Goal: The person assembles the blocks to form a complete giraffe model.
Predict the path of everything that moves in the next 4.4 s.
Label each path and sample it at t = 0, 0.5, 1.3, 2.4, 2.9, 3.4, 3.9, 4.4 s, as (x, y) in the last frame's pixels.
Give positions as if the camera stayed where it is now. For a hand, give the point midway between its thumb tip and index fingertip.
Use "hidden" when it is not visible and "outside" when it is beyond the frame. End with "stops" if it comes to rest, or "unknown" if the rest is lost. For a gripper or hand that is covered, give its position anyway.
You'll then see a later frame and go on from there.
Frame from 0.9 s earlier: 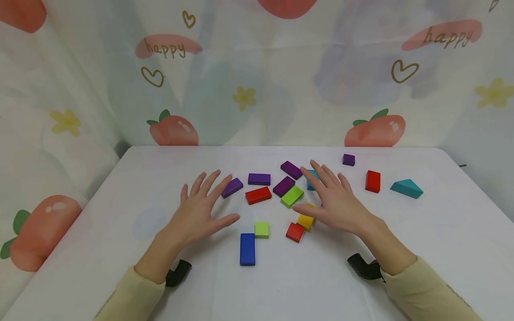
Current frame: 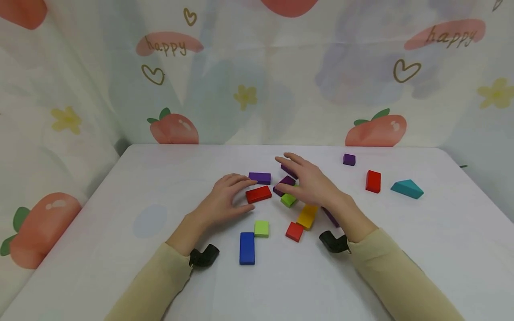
red rectangular block: (259, 194) (259, 194) (254, 210) (253, 216) stops
violet rectangular block: (259, 178) (259, 178) (259, 178) (255, 202) (255, 203) stops
left hand: (265, 195) (262, 198) (257, 212) (257, 219) stops
right hand: (286, 173) (277, 172) (271, 179) (269, 202) (272, 202) (272, 202) (278, 191) (293, 176)

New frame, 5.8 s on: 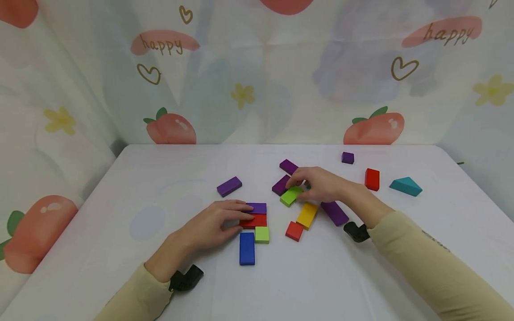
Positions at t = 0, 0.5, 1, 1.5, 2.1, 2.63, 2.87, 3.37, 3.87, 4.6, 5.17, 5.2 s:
lime green rectangular block: (291, 195) (291, 197) (286, 205) (286, 214) (280, 221) stops
right hand: (301, 193) (302, 196) (296, 205) (295, 214) (291, 222) unknown

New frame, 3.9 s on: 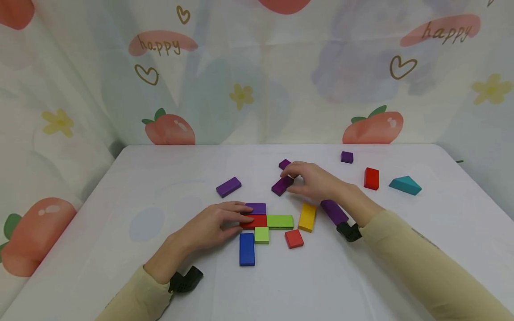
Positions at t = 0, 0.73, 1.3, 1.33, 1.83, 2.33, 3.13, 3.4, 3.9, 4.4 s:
dark purple rectangular block: (282, 185) (283, 189) (283, 193) (283, 194) (281, 204) (280, 206) stops
right hand: (294, 185) (296, 188) (297, 192) (297, 193) (295, 203) (292, 204) (291, 207) (291, 207) (298, 203) (309, 214)

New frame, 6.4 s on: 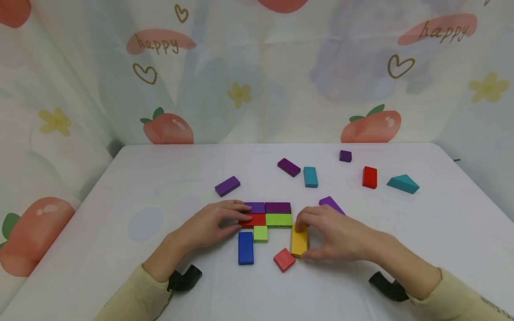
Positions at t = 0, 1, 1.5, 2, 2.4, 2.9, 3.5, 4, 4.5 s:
yellow rectangular block: (300, 240) (292, 244) (290, 243) stops
right hand: (306, 245) (303, 248) (300, 246) (297, 240) (294, 226) (292, 226) stops

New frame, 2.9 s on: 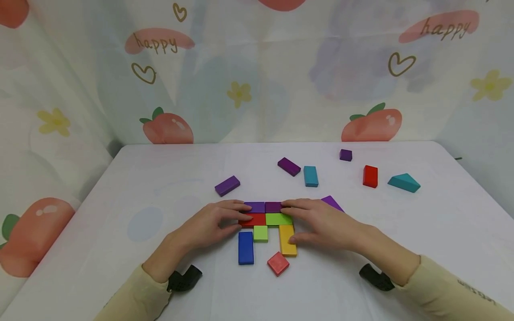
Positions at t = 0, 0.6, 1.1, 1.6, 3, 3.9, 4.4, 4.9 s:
lime green square block: (260, 234) (260, 234) (260, 234) (260, 234) (260, 234) (261, 241) (261, 241) (250, 244)
left hand: (257, 224) (256, 224) (254, 253) (257, 258) (262, 247) (269, 249) (275, 243) (263, 248)

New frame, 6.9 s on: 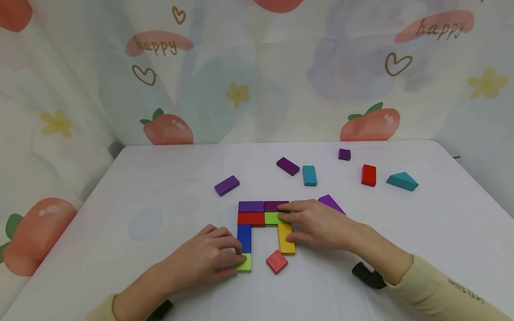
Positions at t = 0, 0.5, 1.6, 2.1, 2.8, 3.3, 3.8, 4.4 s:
red square block: (276, 261) (276, 261) (277, 263) (274, 260) (290, 267) (290, 268) (289, 263) (288, 262)
left hand: (252, 267) (255, 253) (259, 237) (259, 239) unknown
right hand: (290, 229) (290, 228) (286, 264) (284, 264) (297, 270) (298, 271) (298, 267) (299, 255)

